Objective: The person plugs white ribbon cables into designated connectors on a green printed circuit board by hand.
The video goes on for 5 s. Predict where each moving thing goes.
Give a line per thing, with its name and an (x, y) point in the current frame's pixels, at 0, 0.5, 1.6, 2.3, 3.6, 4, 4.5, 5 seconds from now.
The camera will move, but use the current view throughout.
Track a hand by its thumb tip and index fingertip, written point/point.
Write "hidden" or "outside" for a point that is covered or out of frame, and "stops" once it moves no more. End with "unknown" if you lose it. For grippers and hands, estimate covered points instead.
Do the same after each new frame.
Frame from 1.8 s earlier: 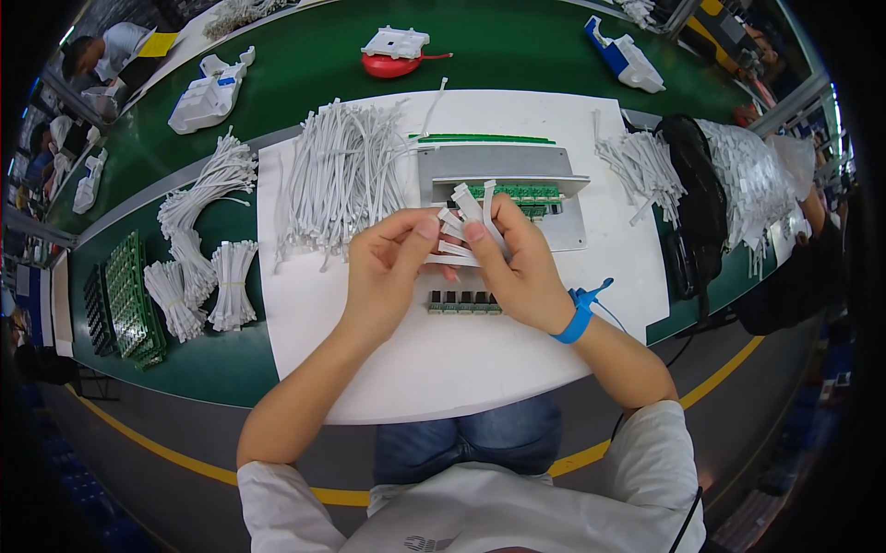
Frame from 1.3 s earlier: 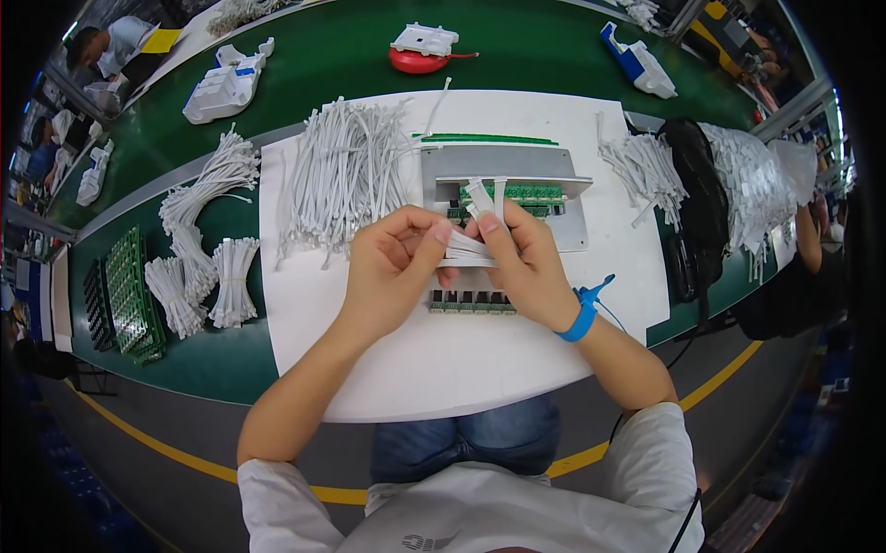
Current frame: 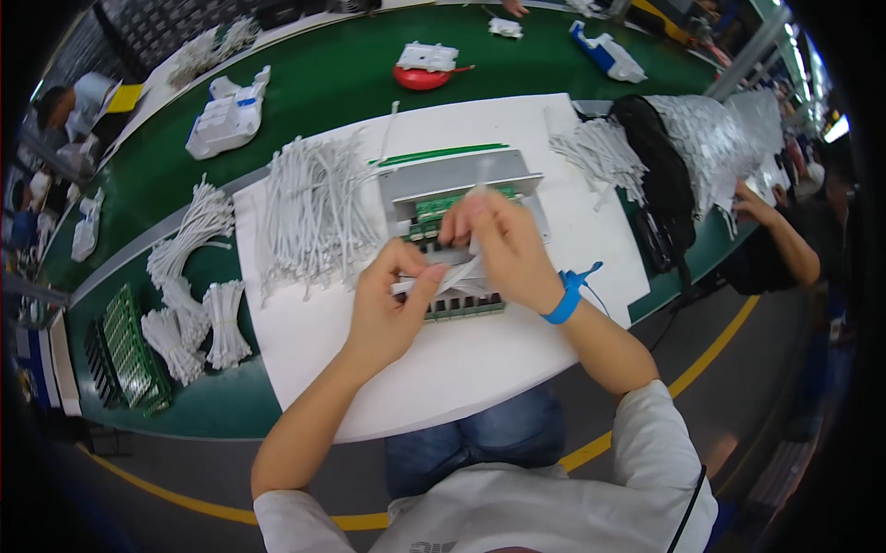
green circuit board with black connectors: (462, 307) (462, 307) (462, 307) (426, 285) (394, 287) (404, 285) (410, 283) (414, 291)
bunch of white ribbon cables: (446, 276) (430, 273) (470, 196) (484, 187) (448, 240) (454, 234) stops
left hand: (437, 269)/(417, 278) (424, 260)/(403, 272) (443, 284)/(430, 292) (440, 292)/(425, 271) (385, 249)/(389, 251) (391, 254)/(394, 248) (393, 258)/(400, 244) (397, 262)/(403, 250)
right hand: (478, 200)/(467, 226) (559, 193)/(588, 134) (445, 222)/(441, 204) (457, 193)/(442, 204) (422, 256)/(425, 252) (422, 257)/(425, 253) (428, 255)/(426, 251) (431, 260)/(431, 254)

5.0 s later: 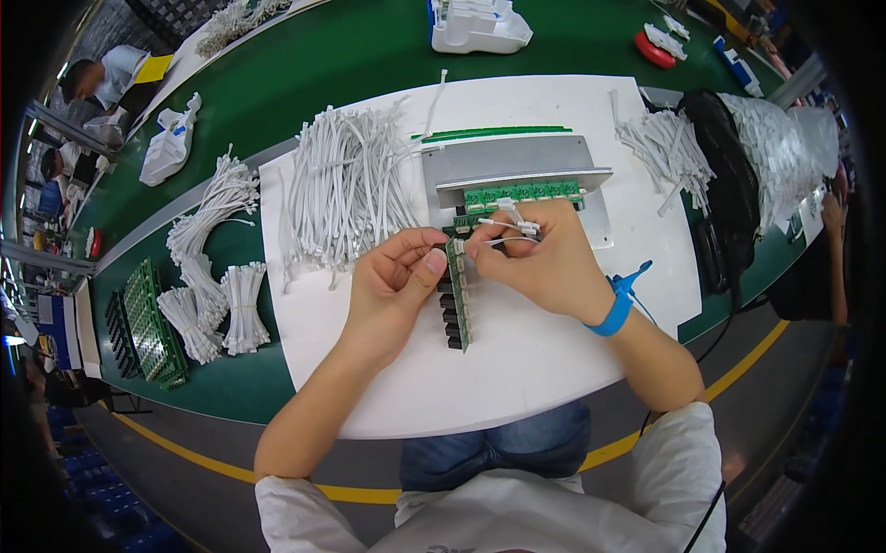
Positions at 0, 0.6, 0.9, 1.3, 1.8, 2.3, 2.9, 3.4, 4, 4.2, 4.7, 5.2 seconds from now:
green circuit board with black connectors: (455, 294) (455, 305) (417, 283) (380, 267) (442, 275) (439, 277) (451, 278) (446, 279) (443, 288) (446, 291) (454, 287) (387, 250)
bunch of white ribbon cables: (514, 225) (514, 232) (524, 204) (503, 226) (506, 243) (512, 238) (514, 238) (511, 239) (506, 249) (512, 250) (515, 243) (544, 176)
left hand: (440, 254)/(447, 240) (439, 268)/(450, 252) (382, 223)/(400, 215) (347, 215)/(353, 188) (428, 243)/(431, 212) (421, 237)/(432, 214) (431, 244)/(439, 232) (426, 239)/(439, 228) (427, 249)/(440, 236) (426, 251)/(441, 239) (435, 243)/(450, 235) (344, 207)/(362, 195)
right hand: (479, 255)/(479, 248) (473, 267)/(478, 268) (493, 211)/(500, 202) (481, 243)/(479, 241) (472, 253)/(472, 237) (468, 250)/(472, 242) (471, 251)/(478, 246) (471, 250)/(477, 245) (465, 275)/(477, 237) (466, 279)/(473, 255) (469, 265)/(478, 261) (513, 193)/(522, 186)

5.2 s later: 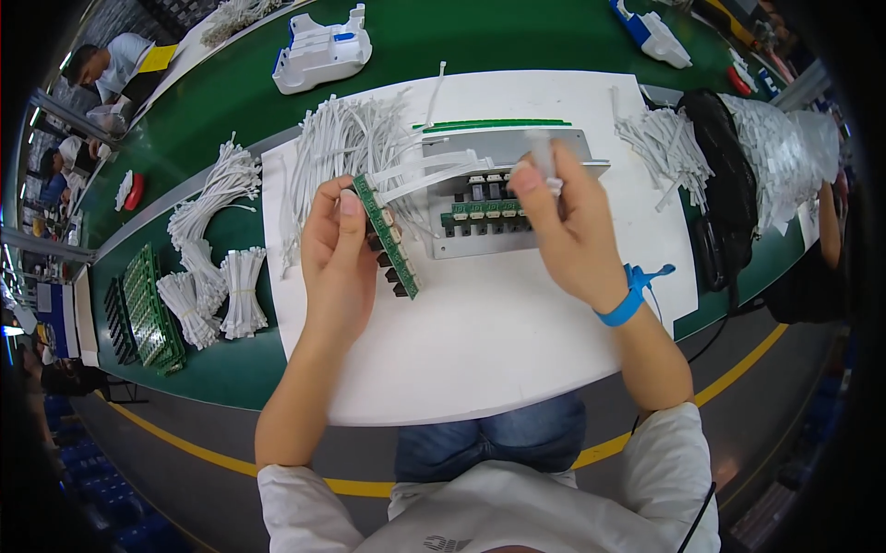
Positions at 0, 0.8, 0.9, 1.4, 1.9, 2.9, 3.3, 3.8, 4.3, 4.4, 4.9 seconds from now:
green circuit board with black connectors: (386, 236) (438, 246) (437, 246) (433, 244) (425, 241) (440, 241) (441, 251) (436, 252) (443, 250) stops
bunch of white ribbon cables: (543, 166) (491, 237) (490, 236) (495, 232) (500, 238) (493, 236) (494, 231) (496, 235) (499, 234) stops
left hand: (345, 193)/(363, 182) (425, 231)/(424, 197) (423, 231)/(424, 197) (414, 226)/(420, 196) (403, 220)/(413, 194) (426, 229)/(427, 205) (428, 235)/(430, 211) (429, 234)/(430, 206) (430, 234)/(436, 211) stops
right hand: (511, 182)/(521, 176) (466, 244)/(469, 236) (466, 246)/(470, 236) (470, 236)/(460, 221) (462, 247)/(453, 239) (464, 243)/(468, 231) (469, 237)/(472, 232) (466, 241)/(464, 234) (471, 245)/(468, 238) stops

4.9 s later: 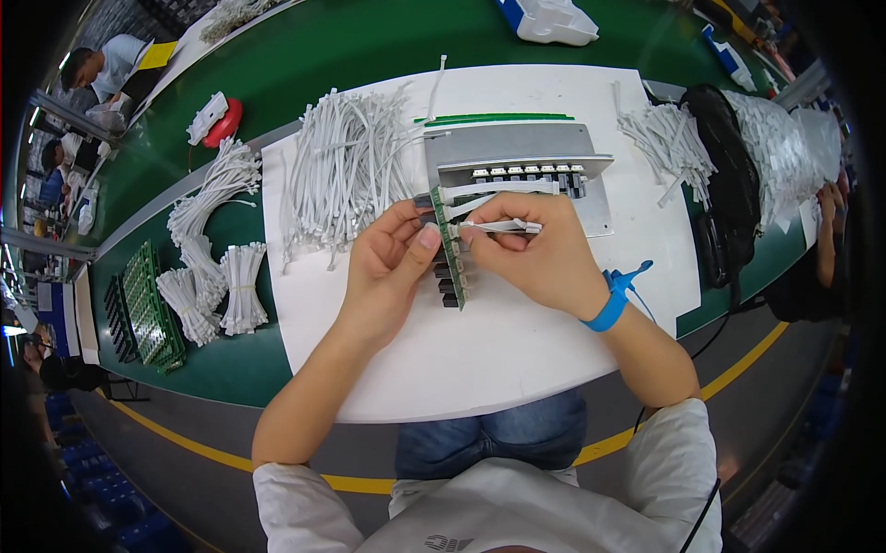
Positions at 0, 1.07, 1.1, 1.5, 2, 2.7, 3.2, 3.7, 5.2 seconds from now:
green circuit board with black connectors: (448, 247) (443, 240) (440, 238) (369, 207) (433, 231) (432, 233) (439, 230) (437, 233) (439, 242)
bunch of white ribbon cables: (505, 227) (498, 221) (499, 219) (516, 212) (500, 223) (503, 225) (505, 231) (501, 230) (504, 239)
left hand: (434, 230)/(443, 208) (428, 222)/(437, 201) (422, 221)/(427, 197) (346, 188)/(350, 165) (405, 214)/(418, 189) (418, 220)/(419, 183) (429, 227)/(426, 196) (425, 228)/(426, 201) (428, 234)/(435, 210)
right hand: (470, 240)/(471, 235) (462, 236)/(465, 225) (462, 233)/(465, 217) (485, 208)/(485, 185) (467, 228)/(463, 214) (468, 235)/(470, 221) (466, 239)/(469, 222) (467, 238)/(469, 227) (468, 247)/(465, 239)

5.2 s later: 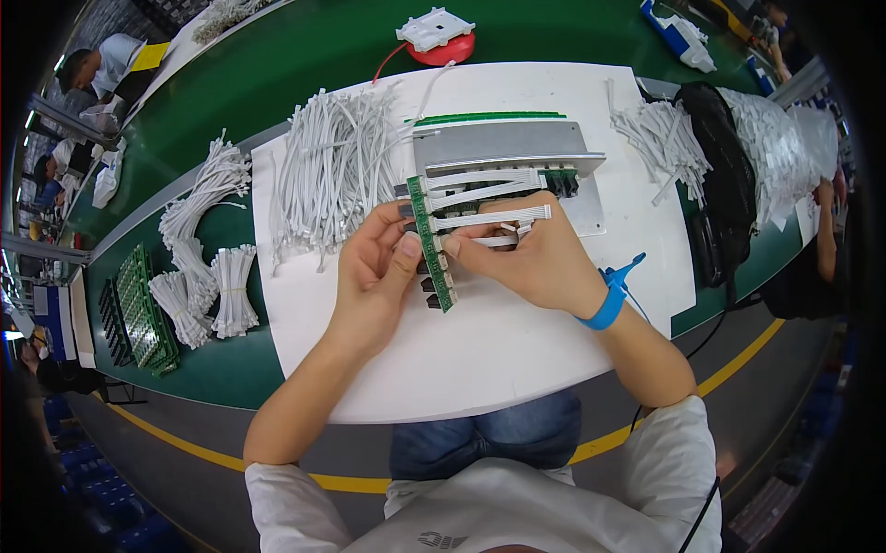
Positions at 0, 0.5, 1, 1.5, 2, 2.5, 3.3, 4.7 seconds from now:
green circuit board with black connectors: (429, 243) (329, 193) (418, 213) (421, 207) (432, 222) (433, 222) (430, 225) (379, 193)
bunch of white ribbon cables: (496, 239) (481, 214) (498, 227) (499, 230) (494, 233) (496, 233) (496, 237) (480, 244)
left hand: (418, 235)/(426, 210) (310, 184)/(318, 164) (408, 224)/(402, 178) (415, 225)/(398, 174) (424, 234)/(422, 184) (423, 232)/(423, 184) (424, 239)/(423, 197) (381, 213)/(380, 188)
right hand: (458, 248)/(455, 240) (464, 223)/(449, 225) (463, 232)/(462, 232) (459, 240)/(457, 231) (461, 251)/(458, 242) (465, 252)/(462, 241) (460, 252)/(456, 244) (447, 267)/(441, 241)

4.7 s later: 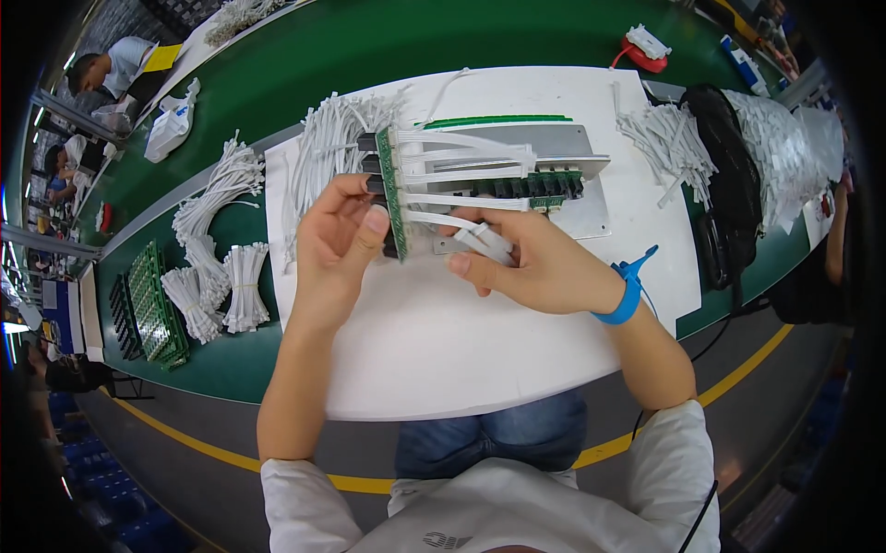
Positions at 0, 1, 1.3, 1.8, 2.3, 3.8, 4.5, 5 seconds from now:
green circuit board with black connectors: (389, 194) (437, 204) (438, 204) (437, 215) (429, 197) (406, 183) (424, 186) (427, 188)
left hand: (391, 212)/(390, 189) (429, 226)/(425, 201) (437, 237)/(439, 229) (435, 244)/(438, 229) (422, 230)/(431, 216) (411, 213)/(413, 187) (429, 228)/(424, 194) (427, 230)/(427, 199)
right hand: (455, 266)/(449, 240) (473, 251)/(466, 246) (475, 253)/(469, 248) (474, 261)/(470, 258) (458, 254)/(465, 257) (470, 239)/(467, 230) (465, 252)/(468, 242) (464, 249)/(468, 242)

